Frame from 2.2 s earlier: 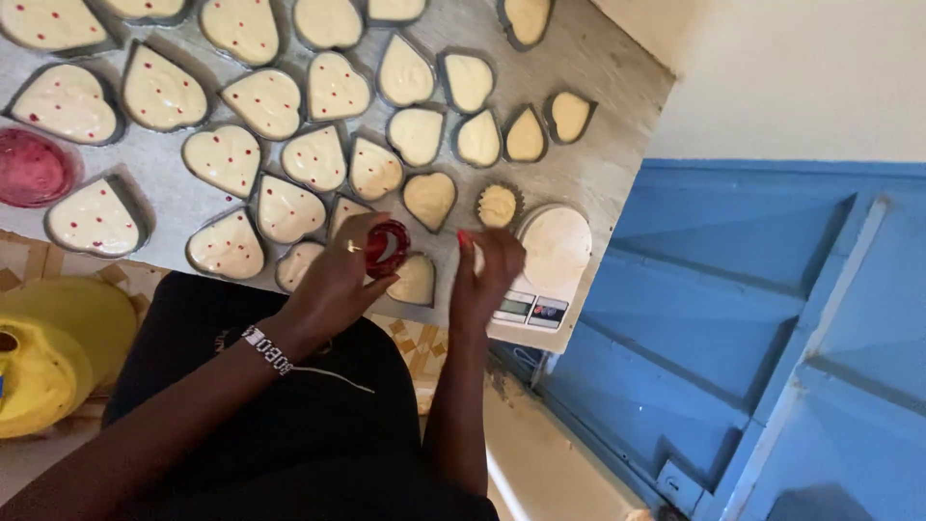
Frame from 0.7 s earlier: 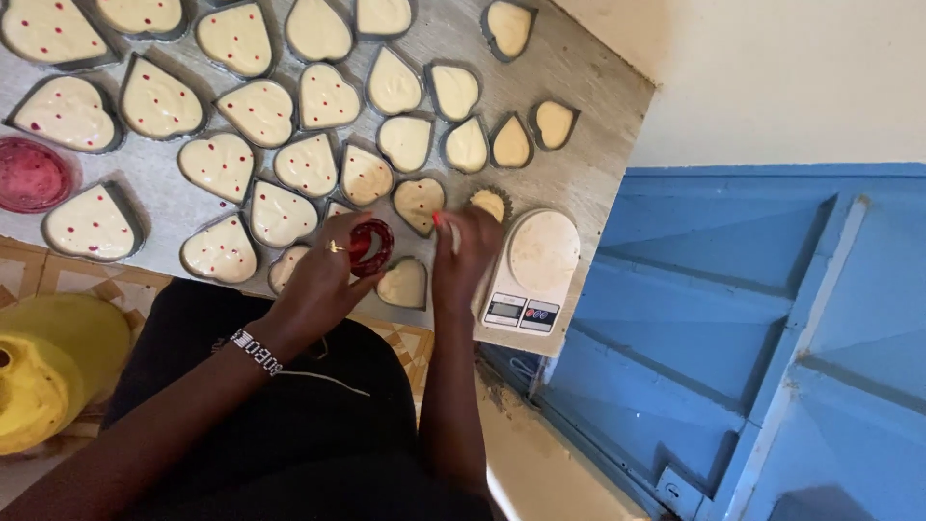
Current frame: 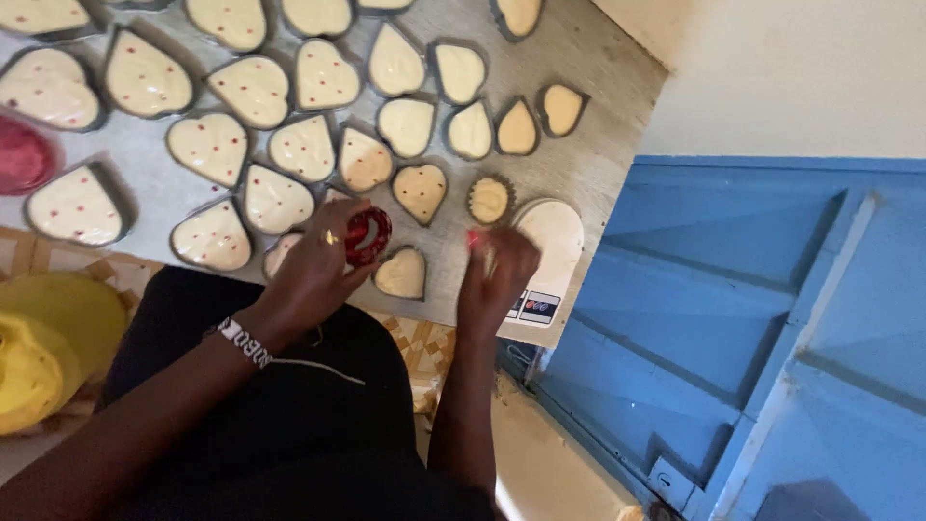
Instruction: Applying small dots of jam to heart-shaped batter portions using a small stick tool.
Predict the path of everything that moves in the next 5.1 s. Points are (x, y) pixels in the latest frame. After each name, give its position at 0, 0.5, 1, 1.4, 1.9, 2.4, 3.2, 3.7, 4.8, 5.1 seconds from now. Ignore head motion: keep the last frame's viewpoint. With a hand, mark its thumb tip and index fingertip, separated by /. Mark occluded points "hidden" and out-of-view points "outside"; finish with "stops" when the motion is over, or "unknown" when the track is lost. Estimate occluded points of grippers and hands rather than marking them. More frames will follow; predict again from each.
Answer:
small cup of red jam: (366, 236) (381, 262) (350, 252) (363, 261) (368, 271) (410, 290) (387, 266) (291, 254) (140, 273) (275, 277)
thin toothpick stick: (423, 246) (429, 286) (412, 289) (422, 308) (422, 304) (428, 301) (508, 200) (484, 145) hidden hidden
left hand: (384, 269)/(364, 202) (390, 287)/(384, 227) (367, 279)/(349, 215) (374, 284)/(361, 223) (379, 295)/(372, 235) (414, 316)/(419, 254) (405, 296)/(381, 231) (325, 289)/(278, 226) (194, 308)/(120, 230) (321, 310)/(260, 237)
right hand: (467, 240)/(472, 241) (440, 288)/(442, 285) (419, 289)/(421, 289) (434, 306)/(435, 310) (432, 300)/(438, 305) (440, 302)/(443, 302) (522, 200)/(523, 200) (498, 144)/(502, 144) (497, 138)/(499, 136) (506, 195)/(511, 200)

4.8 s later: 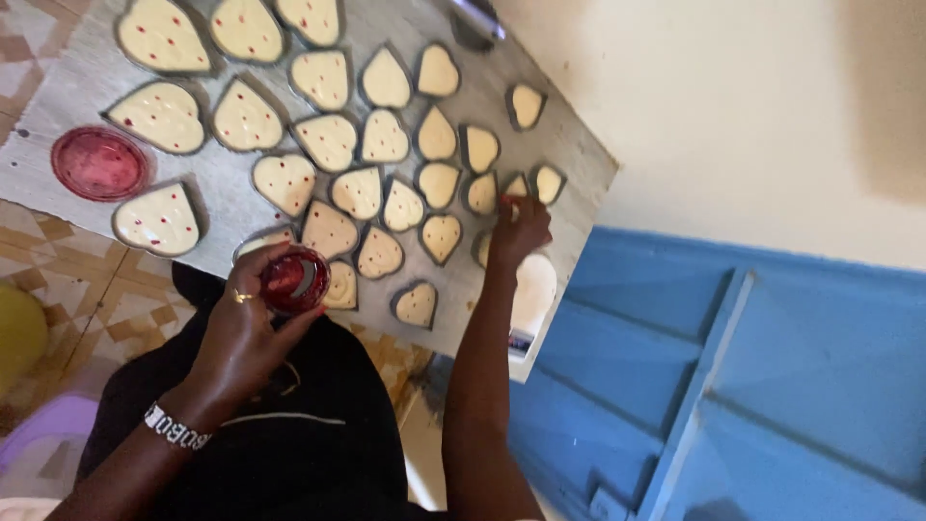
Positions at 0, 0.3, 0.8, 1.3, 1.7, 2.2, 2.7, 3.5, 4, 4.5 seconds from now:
small cup of red jam: (294, 281) (391, 291) (559, 283) (503, 284) (490, 288) (497, 290) (503, 291) (506, 269) (442, 261) (434, 264)
thin toothpick stick: hidden hidden (576, 284) (547, 274) (533, 261) (529, 257) (539, 261) (527, 268) (465, 205) (473, 195)
left hand: (329, 311)/(285, 247) (419, 318)/(387, 260) (574, 306)/(557, 258) (520, 298)/(495, 260) (508, 300)/(477, 268) (514, 304)/(485, 267) (518, 306)/(496, 269) (521, 283)/(500, 248) (462, 274)/(427, 239) (458, 274)/(418, 241)
right hand: (511, 197)/(515, 197) (549, 243)/(552, 247) (586, 284)/(584, 281) (555, 270)/(556, 271) (537, 260)/(541, 261) (533, 254)/(538, 256) (544, 260)/(547, 260) (533, 267)/(532, 265) (474, 201)/(477, 201) (485, 189)/(488, 191)

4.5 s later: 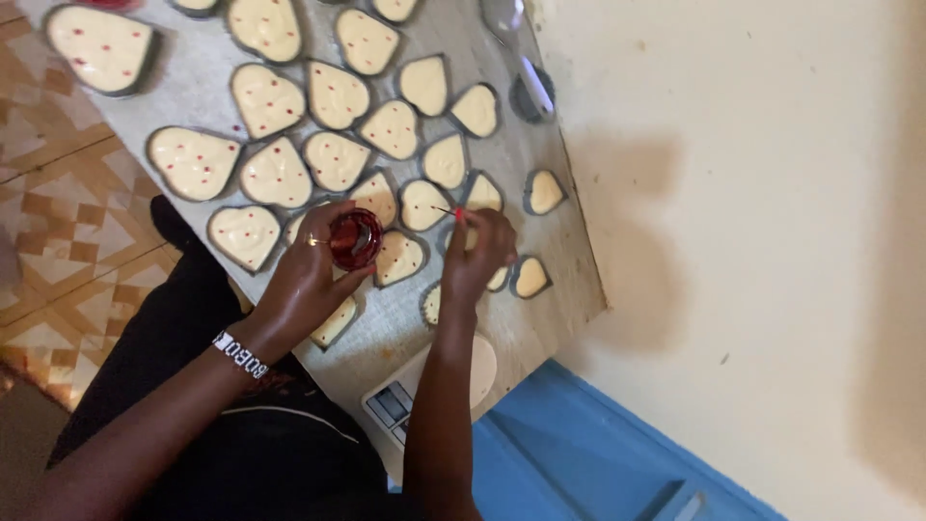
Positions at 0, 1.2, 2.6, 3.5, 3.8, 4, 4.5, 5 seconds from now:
small cup of red jam: (353, 239) (341, 239) (378, 189) (357, 168) (373, 156) (402, 142) (363, 110) (336, 92)
thin toothpick stick: (444, 210) (446, 206) (464, 158) (477, 155) (479, 155) (412, 140) (430, 78) (426, 63)
left hand: (374, 269)/(349, 200) (360, 276)/(334, 206) (396, 223)/(372, 152) (377, 203)/(353, 129) (387, 190)/(371, 117) (410, 176)/(404, 102) (380, 145)/(356, 68) (359, 130)/(323, 46)
right hand: (459, 212)/(461, 214) (456, 209)/(458, 211) (473, 158)/(475, 157) (488, 160)/(490, 156) (486, 159)/(490, 160) (433, 140)/(431, 142) (449, 76)/(449, 76) (444, 62)/(447, 57)

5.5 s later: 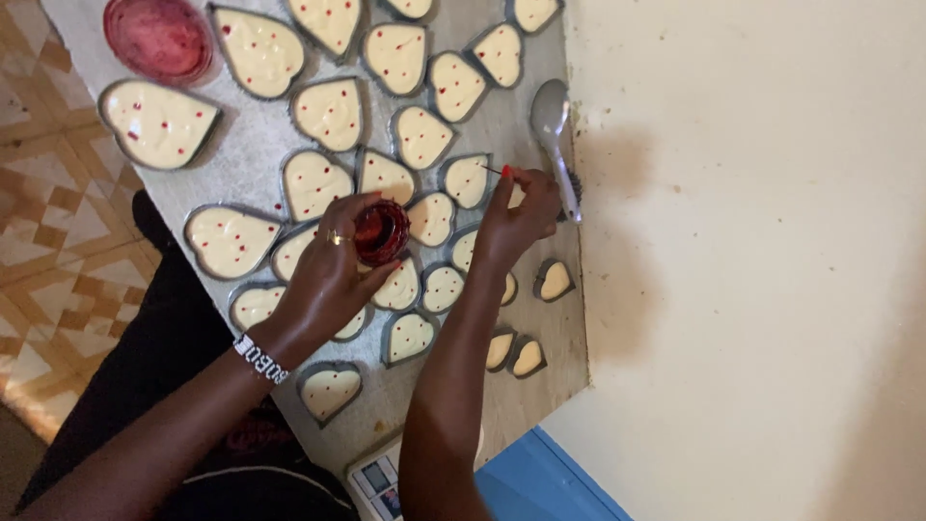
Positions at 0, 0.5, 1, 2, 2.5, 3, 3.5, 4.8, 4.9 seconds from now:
small cup of red jam: (379, 232) (384, 236) (461, 286) (413, 259) (471, 260) (457, 265) (457, 257) (486, 297) (503, 312)
thin toothpick stick: (492, 169) (486, 186) (475, 291) (485, 203) (485, 265) (526, 220) (525, 208) (520, 317) (518, 325)
left hand: (396, 265)/(376, 190) (399, 266)/(383, 193) (461, 317)/(471, 249) (423, 290)/(413, 221) (470, 288)/(480, 229) (463, 293)/(463, 232) (460, 289)/(461, 224) (484, 323)/(497, 266) (495, 335)/(514, 284)
right hand: (507, 168)/(508, 167) (507, 187)/(509, 185) (489, 293)/(487, 296) (501, 205)/(505, 204) (495, 268)/(497, 273) (543, 227)/(546, 226) (538, 215)/(543, 216) (541, 315)/(547, 317) (528, 326)/(529, 329)

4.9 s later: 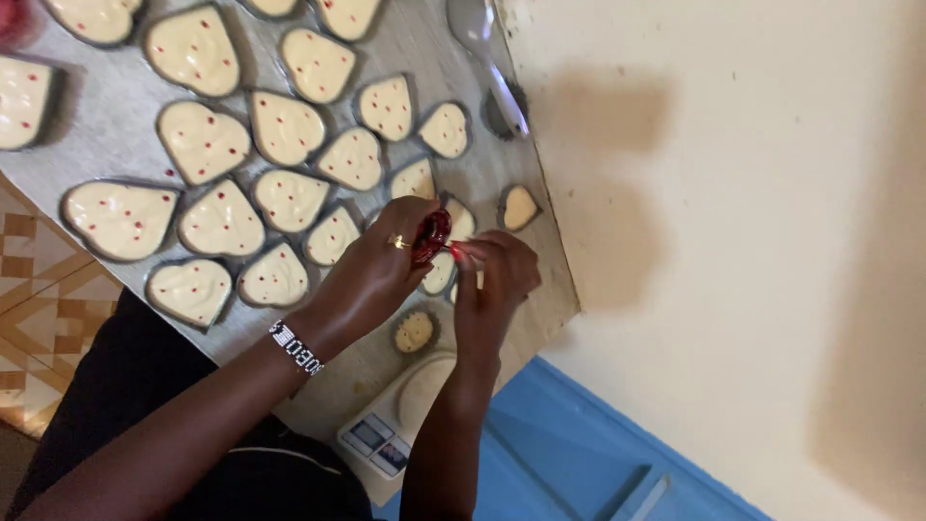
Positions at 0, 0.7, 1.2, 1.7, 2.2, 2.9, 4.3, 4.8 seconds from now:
small cup of red jam: (431, 236) (417, 275) (401, 266) (405, 268) (419, 281) (422, 291) (472, 356) (449, 374)
thin toothpick stick: (446, 246) (470, 245) (480, 225) (464, 239) (500, 244) (482, 247) (484, 370) (500, 334)
left hand: (429, 264)/(435, 201) (424, 299)/(424, 238) (410, 290)/(404, 230) (416, 292)/(408, 228) (433, 303)/(420, 250) (427, 319)/(425, 258) (474, 383)/(481, 324) (454, 402)/(461, 343)
right hand: (457, 245)/(459, 248) (489, 246)/(490, 245) (491, 225)/(496, 226) (475, 239)/(481, 239) (516, 247)/(519, 249) (496, 253)/(499, 254) (495, 370)/(491, 371) (511, 337)/(513, 339)

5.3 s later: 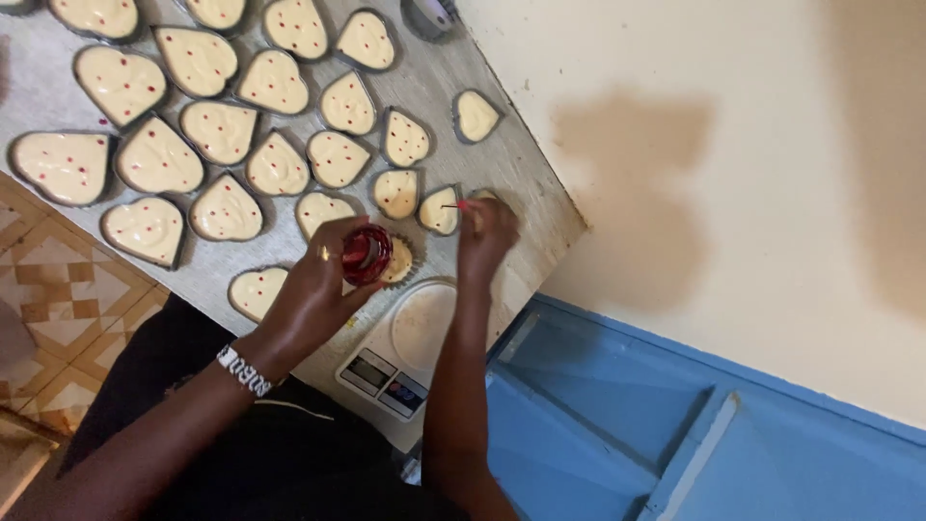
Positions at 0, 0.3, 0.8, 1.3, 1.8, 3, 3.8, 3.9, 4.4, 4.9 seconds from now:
small cup of red jam: (366, 253) (359, 260) (354, 261) (428, 270) (427, 281) (457, 267) (440, 271) stops
thin toothpick stick: (450, 205) (447, 193) (467, 220) (452, 284) (485, 242) (489, 277) (508, 223) (504, 223) (521, 220) (503, 234)
left hand: (381, 288)/(364, 222) (374, 293)/(355, 226) (371, 294)/(353, 223) (430, 300)/(434, 241) (435, 308)/(428, 249) (462, 299)/(461, 237) (452, 297)/(441, 240) stops
right hand: (464, 206)/(467, 207) (466, 197)/(470, 195) (475, 221)/(479, 218) (473, 283)/(474, 278) (497, 246)/(496, 244) (506, 277)/(502, 274) (521, 224)/(521, 225) (518, 222)/(519, 221) (532, 217)/(534, 217) (516, 232)/(516, 232)

